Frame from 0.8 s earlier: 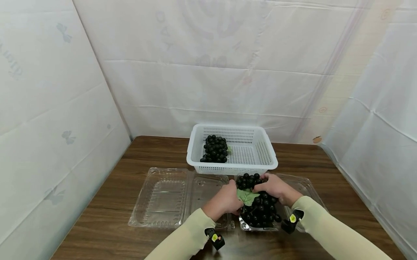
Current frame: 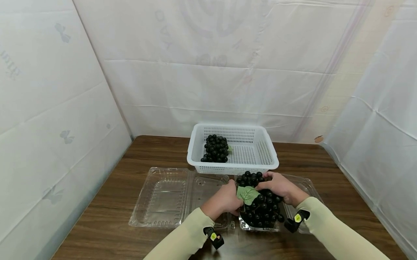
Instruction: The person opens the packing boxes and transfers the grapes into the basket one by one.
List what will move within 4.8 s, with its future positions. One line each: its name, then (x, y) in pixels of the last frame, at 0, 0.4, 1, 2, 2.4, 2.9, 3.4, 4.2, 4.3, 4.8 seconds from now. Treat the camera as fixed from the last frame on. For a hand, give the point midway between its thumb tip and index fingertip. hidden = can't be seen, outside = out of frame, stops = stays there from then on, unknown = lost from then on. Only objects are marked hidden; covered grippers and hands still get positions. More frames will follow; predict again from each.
bunch of black grapes with green leaf: (259, 201) (260, 200) (263, 199) (269, 191) (270, 188) (270, 181) (268, 172) (264, 155) (264, 153) (260, 145)
right hand: (254, 185) (255, 183) (258, 181) (262, 170) (263, 167) (265, 159) (264, 149) (262, 135) (261, 134) (258, 129)

